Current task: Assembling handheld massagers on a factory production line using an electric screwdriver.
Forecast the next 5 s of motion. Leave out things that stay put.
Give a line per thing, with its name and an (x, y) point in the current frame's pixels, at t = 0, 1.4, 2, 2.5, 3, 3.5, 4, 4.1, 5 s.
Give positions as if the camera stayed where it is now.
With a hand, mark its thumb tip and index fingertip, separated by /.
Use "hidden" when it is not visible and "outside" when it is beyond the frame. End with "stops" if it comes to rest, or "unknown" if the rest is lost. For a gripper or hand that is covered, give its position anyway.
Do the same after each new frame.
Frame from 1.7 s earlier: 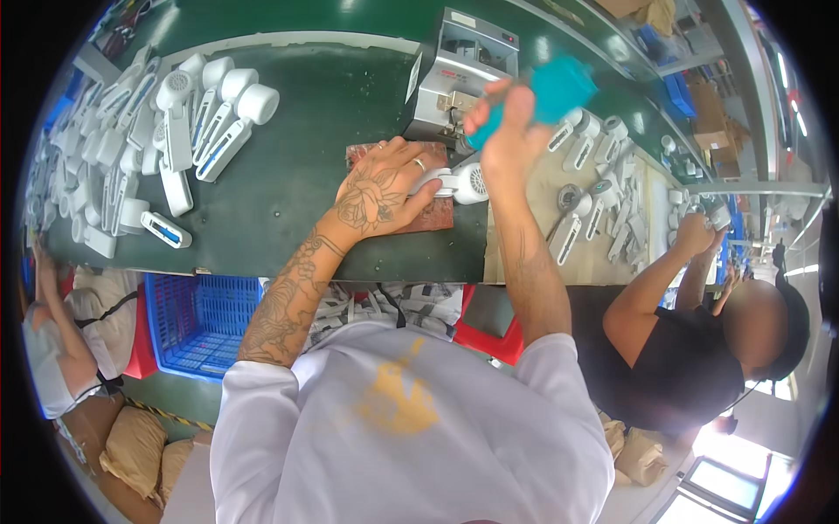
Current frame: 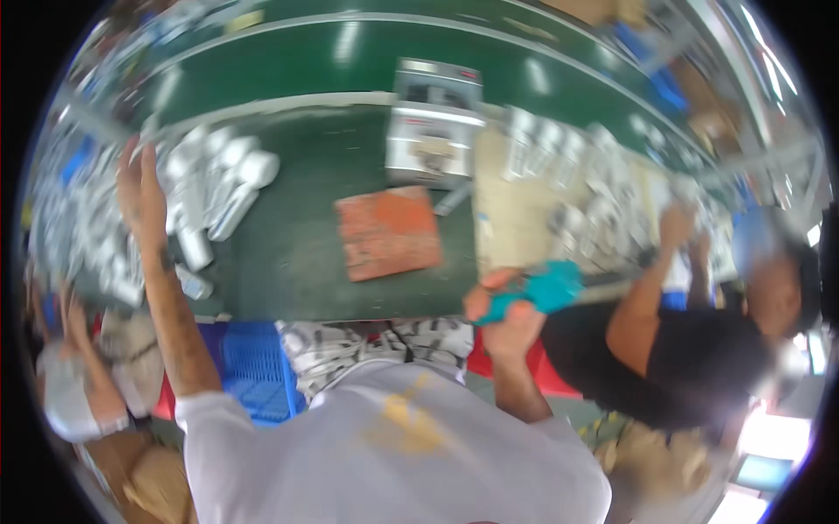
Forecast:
teal electric screwdriver: (535, 291) (545, 168) (506, 115) (504, 135) (493, 149) (507, 116) (508, 134) (518, 159) (497, 168)
white handheld massager: (518, 139) (429, 222) (423, 219) (427, 216) (425, 216) (428, 217) (427, 219) (429, 216) (411, 215)
left hand: (149, 151)/(141, 134) (424, 234)/(422, 213) (428, 219)/(424, 200) (429, 227)/(423, 198) (431, 228)/(419, 202) (427, 225)/(424, 202) (423, 224)/(425, 199) (423, 222)/(427, 197) (414, 220)/(412, 196)
right hand: (522, 310)/(495, 281) (541, 173)/(492, 147) (481, 107)/(464, 106) (486, 123)/(460, 130) (468, 147)/(454, 154) (491, 105)/(462, 114) (488, 123)/(464, 132) (499, 150)/(473, 152) (478, 168)/(457, 175)

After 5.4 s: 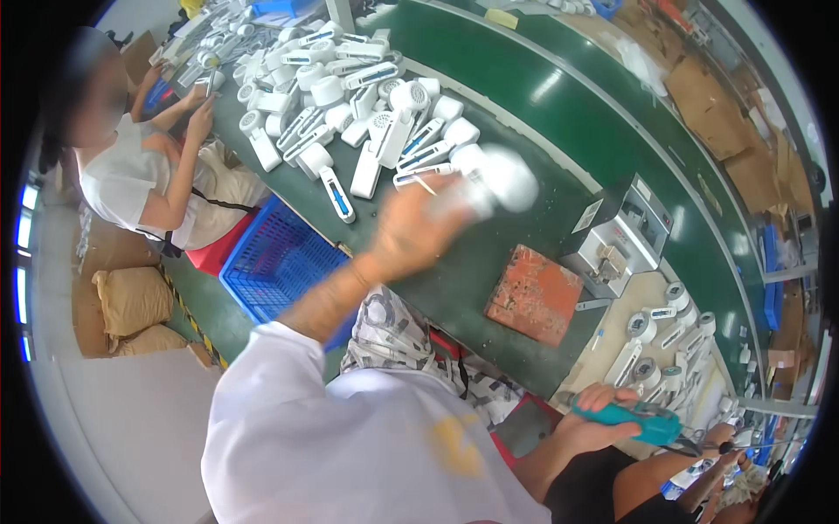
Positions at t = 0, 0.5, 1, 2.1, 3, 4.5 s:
teal electric screwdriver: (632, 422) (614, 405) (613, 441) (686, 281) (655, 300) (654, 322)
white handheld massager: (632, 348) (632, 348) (632, 348) (572, 320) (568, 314) (568, 312)
left hand: (464, 206)/(458, 186) (517, 292)/(540, 237) (576, 367)/(593, 334) (554, 325)/(571, 306) (553, 319)/(556, 297) (554, 315)/(568, 294)
right hand: (639, 435)/(621, 393) (605, 417)/(587, 377) (599, 447)/(601, 411) (683, 264)/(660, 252) (645, 288)/(628, 278) (650, 320)/(625, 295)

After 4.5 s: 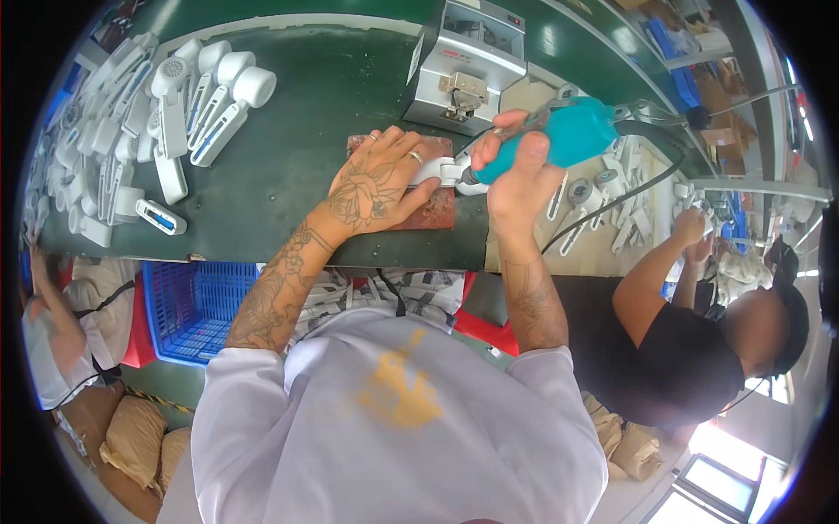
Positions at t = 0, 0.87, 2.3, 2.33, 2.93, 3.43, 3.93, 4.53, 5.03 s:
teal electric screwdriver: (556, 138) (541, 142) (566, 301) (568, 301) (594, 215) (538, 63) (555, 113) (542, 113) (611, 218)
white handheld massager: hidden (555, 181) (558, 174) (557, 174) (457, 182) (449, 171) (452, 170) (450, 170) (457, 190)
left hand: (432, 183)/(436, 152) (430, 181)/(440, 150) (574, 196)/(552, 173) (574, 197)/(552, 173) (436, 183)/(439, 166) (446, 185)/(447, 153) (444, 185)/(444, 149) (447, 185)/(444, 150) (435, 204)/(441, 180)
right hand: (546, 137)/(501, 122) (518, 140)/(488, 138) (554, 323)/(524, 271) (555, 326)/(525, 273) (591, 222)/(539, 179) (513, 50)/(493, 57) (541, 103)/(502, 96) (525, 106)/(494, 111) (637, 244)/(573, 168)

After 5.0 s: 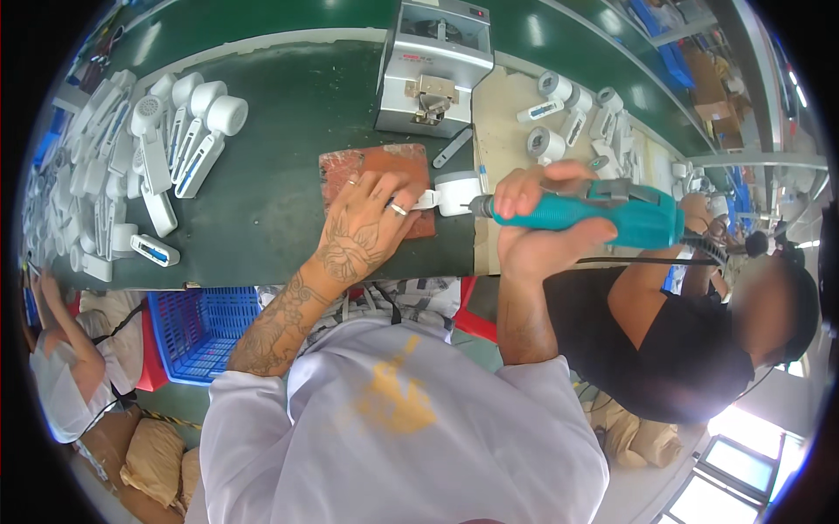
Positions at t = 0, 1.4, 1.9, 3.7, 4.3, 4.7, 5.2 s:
teal electric screwdriver: (590, 214) (548, 71) (497, 52) (543, 265) (564, 306) (555, 303) (553, 299)
white handheld massager: (430, 198) (428, 191) (421, 173) hidden hidden hidden hidden
left hand: (413, 213)/(415, 189) (422, 200)/(420, 168) (407, 179)/(417, 153) unknown
right hand: (621, 241)/(545, 163) (536, 62)/(485, 51) (475, 45)/(452, 58) (525, 283)/(500, 249) (535, 323)/(529, 283) (530, 319)/(521, 279) (530, 316)/(524, 277)

